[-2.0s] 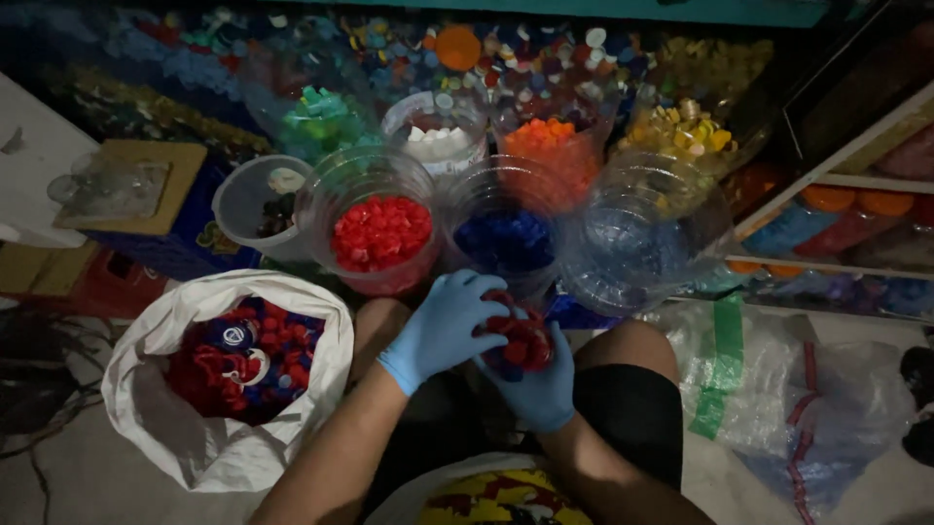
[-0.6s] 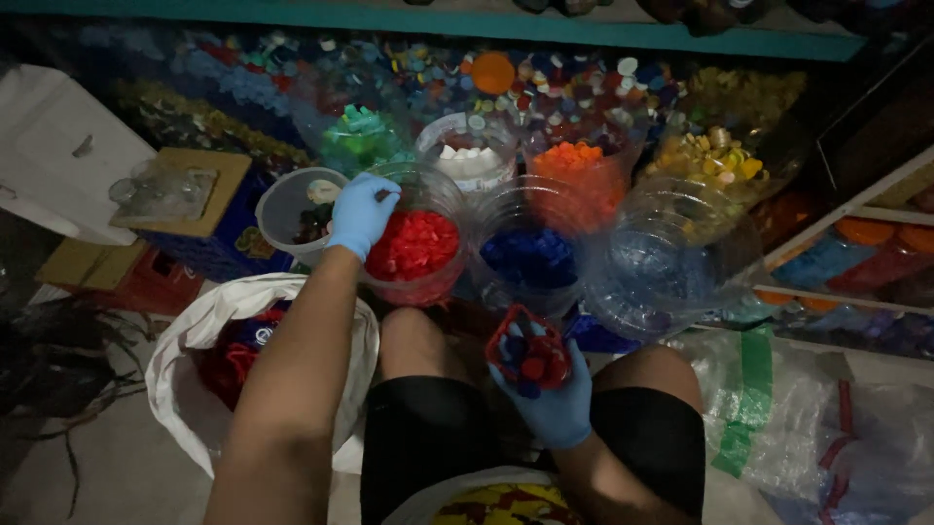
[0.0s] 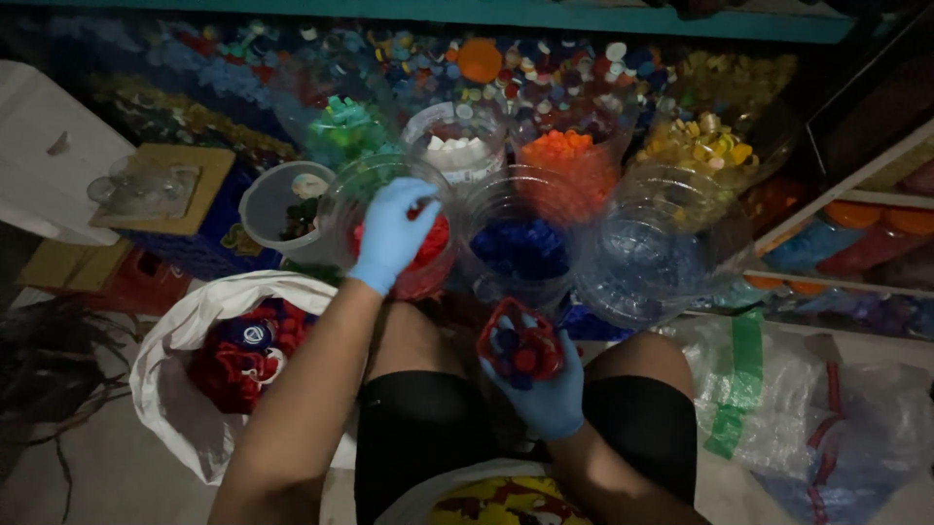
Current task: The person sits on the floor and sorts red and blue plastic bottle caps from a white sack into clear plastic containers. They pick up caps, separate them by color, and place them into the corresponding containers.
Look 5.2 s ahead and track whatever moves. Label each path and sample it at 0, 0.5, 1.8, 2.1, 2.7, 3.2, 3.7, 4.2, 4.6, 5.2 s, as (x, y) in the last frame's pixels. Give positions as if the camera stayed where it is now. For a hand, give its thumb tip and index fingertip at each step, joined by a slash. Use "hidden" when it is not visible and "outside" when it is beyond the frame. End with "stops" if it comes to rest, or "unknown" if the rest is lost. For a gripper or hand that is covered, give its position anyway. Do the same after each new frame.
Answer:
handful of red and blue caps and rings: (522, 346) (540, 347) (536, 339) (538, 337) (541, 340) (547, 341) (530, 339) (522, 344) (523, 342) (545, 339)
left hand: (436, 211)/(437, 194) (521, 348)/(537, 325) (540, 201)/(536, 182) (541, 253)/(542, 238) (536, 355)/(543, 341) (537, 350)/(541, 338) (475, 273)/(476, 264) (384, 217)/(385, 209) (388, 216)/(389, 202) (551, 376)/(548, 354)
right hand: (561, 333)/(517, 313) (574, 328)/(539, 322) (577, 317)/(538, 307) (581, 315)/(541, 304) (575, 322)/(543, 310) (575, 319)/(539, 309) (568, 320)/(533, 310) (558, 327)/(518, 310) (558, 327)/(519, 311) (571, 319)/(542, 314)

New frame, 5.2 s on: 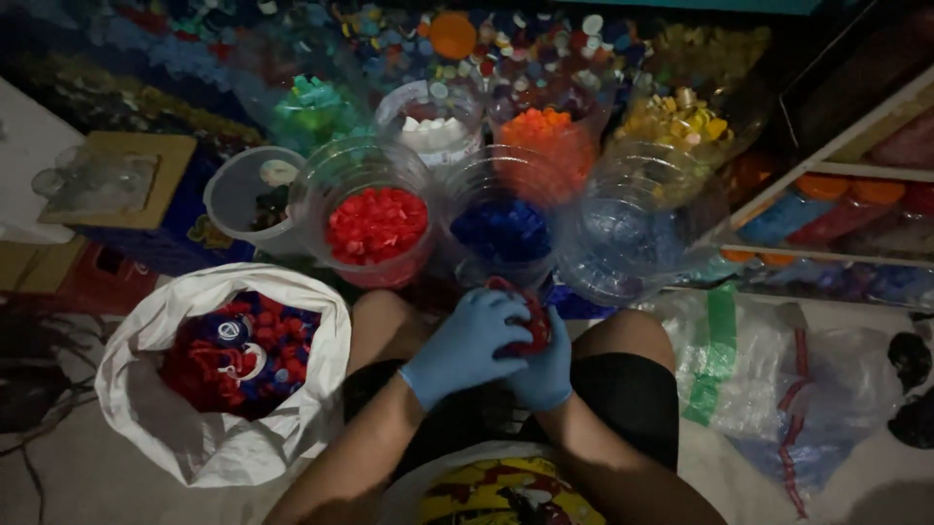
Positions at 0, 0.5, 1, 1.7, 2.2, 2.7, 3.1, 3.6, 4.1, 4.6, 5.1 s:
left hand: (534, 358)/(530, 336) (532, 362)/(536, 356) (535, 303)/(540, 298) (493, 186)/(498, 175) (518, 313)/(517, 304) (541, 329)/(523, 330) (531, 314)/(516, 328) (421, 230)/(412, 243) (353, 185)/(342, 193) (384, 226)/(380, 222) (523, 327)/(520, 319)
right hand: (552, 299)/(523, 295) (563, 296)/(528, 292) (565, 295)/(534, 288) (567, 292)/(532, 284) (559, 293)/(527, 287) (550, 296)/(524, 289) (553, 297)/(527, 291) (552, 299)/(515, 288) (549, 301)/(513, 291) (546, 298)/(506, 286) (555, 299)/(521, 286)

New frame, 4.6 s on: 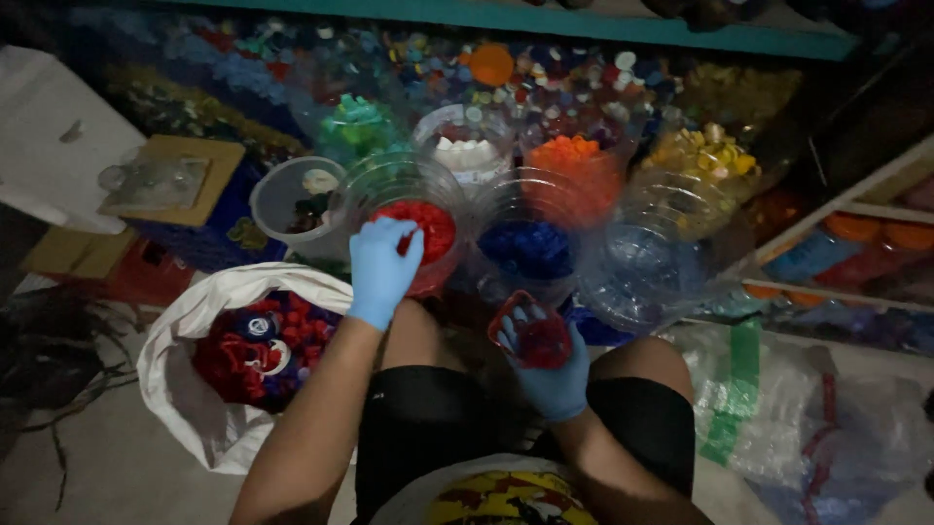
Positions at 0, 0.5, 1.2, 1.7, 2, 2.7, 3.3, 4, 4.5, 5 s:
handful of red and blue caps and rings: (537, 337) (554, 339) (561, 340) (547, 340) (537, 340) (530, 337) (553, 342) (559, 342) (559, 336) (557, 333)
left hand: (421, 235)/(417, 232) (549, 343)/(546, 335) (559, 346)/(552, 346) (530, 318)/(531, 307) (415, 208)/(415, 205) (449, 230)/(442, 221) (553, 343)/(545, 339) (546, 343)/(545, 346) (558, 365)/(551, 358) (547, 358)/(540, 352)
right hand: (572, 317)/(532, 303) (581, 319)/(547, 304) (581, 321)/(556, 312) (580, 321)/(553, 313) (570, 322)/(534, 307) (566, 317)/(532, 309) (576, 321)/(548, 309) (577, 321)/(550, 316) (578, 316)/(549, 310) (580, 315)/(548, 307)

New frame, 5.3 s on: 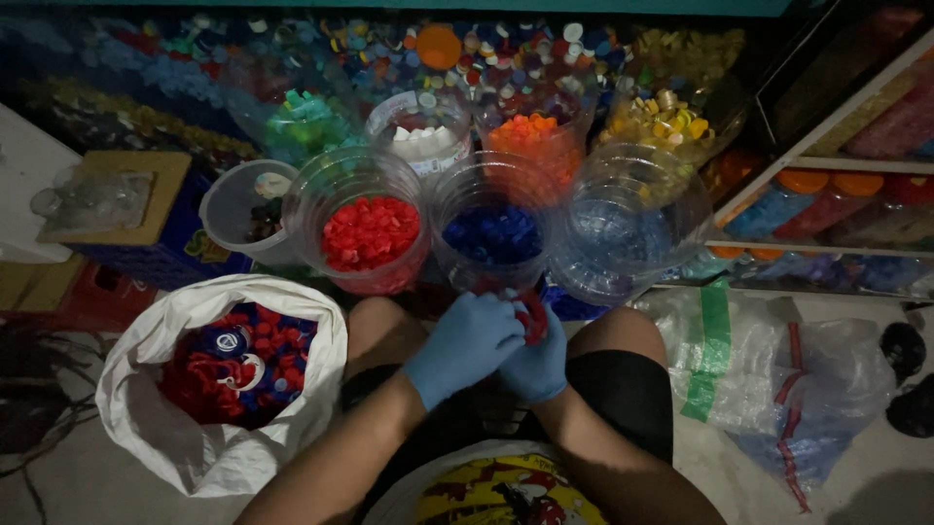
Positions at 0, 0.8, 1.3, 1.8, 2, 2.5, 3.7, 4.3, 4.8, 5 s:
handful of red and blue caps and rings: (530, 315) (508, 326) (503, 323) (512, 322) (515, 322) (520, 319) (522, 318) hidden hidden hidden
left hand: (534, 331)/(515, 340) (369, 208)/(361, 211) (444, 293)/(443, 280) (520, 337)/(504, 318) (522, 336)/(507, 319) (501, 236)/(492, 217) (537, 340)/(517, 325) (503, 234)/(494, 212) (502, 209)/(486, 185) (502, 258)/(498, 230)
right hand: (543, 296)/(515, 291) (537, 299)/(503, 293) (532, 297)/(496, 293) (544, 296)/(502, 289) stops

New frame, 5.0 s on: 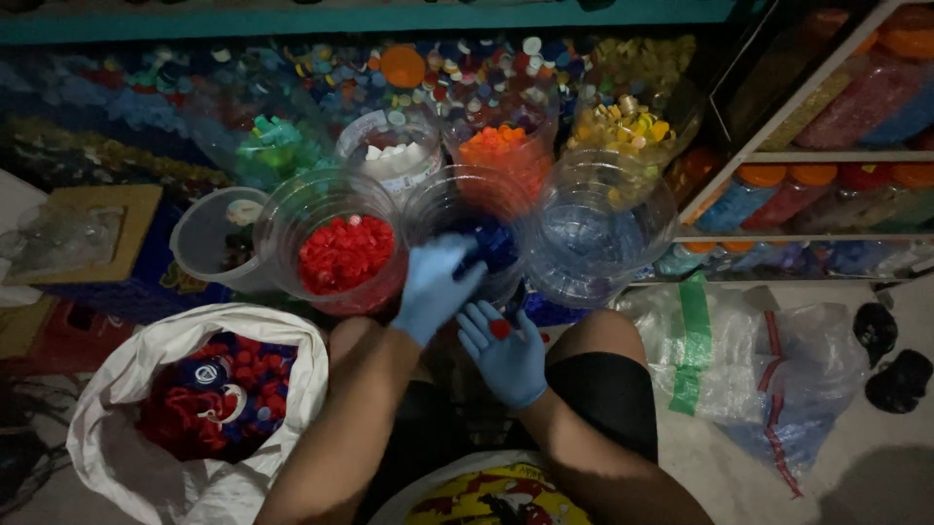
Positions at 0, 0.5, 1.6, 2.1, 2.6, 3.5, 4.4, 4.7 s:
single red bottle cap: (499, 330) (493, 331) (333, 209) hidden hidden hidden hidden hidden
left hand: (478, 271)/(471, 243) (503, 342)/(499, 320) (344, 215)/(331, 200) (318, 239)/(302, 222) (272, 399)/(261, 394) (268, 372)/(262, 385) (216, 409)/(228, 381) (222, 412)/(241, 379)
right hand: (520, 307)/(483, 302) (512, 307)/(483, 305) (511, 308)/(476, 306) (503, 315)/(466, 309) (460, 359)/(441, 342) (260, 377)/(278, 362) (218, 385)/(204, 373) (220, 373)/(202, 367)

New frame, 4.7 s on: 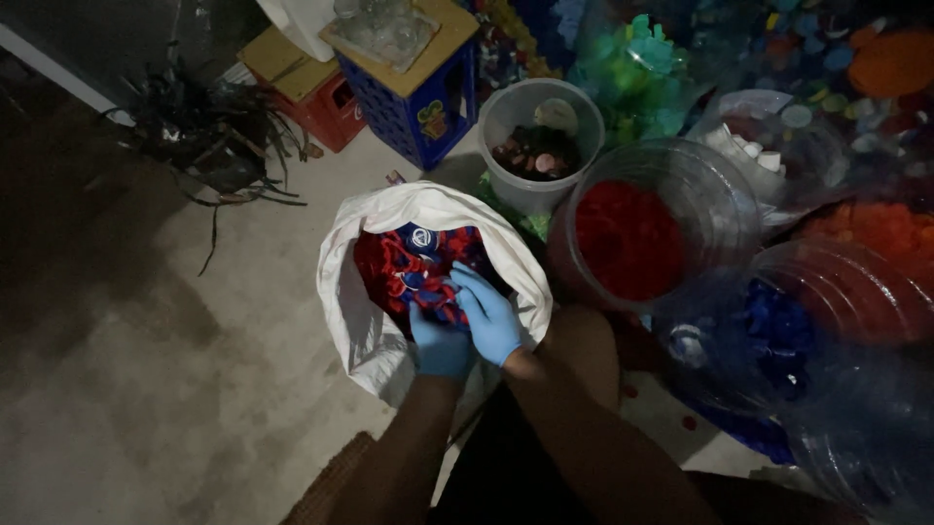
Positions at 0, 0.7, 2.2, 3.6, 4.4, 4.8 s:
handful of red and blue bottle caps: (438, 302) (439, 297) (583, 369) (696, 474) (674, 458) (659, 430)
left hand: (413, 296)/(442, 277) (414, 289)/(429, 279) (563, 349)/(592, 346) (684, 430)/(719, 441) (669, 412)/(698, 424) (657, 388)/(684, 399)
right hand: (462, 291)/(451, 272) (469, 302)/(462, 276) (610, 428)/(618, 406) (716, 508)/(735, 471) (707, 495)/(719, 454) (735, 374)/(737, 354)

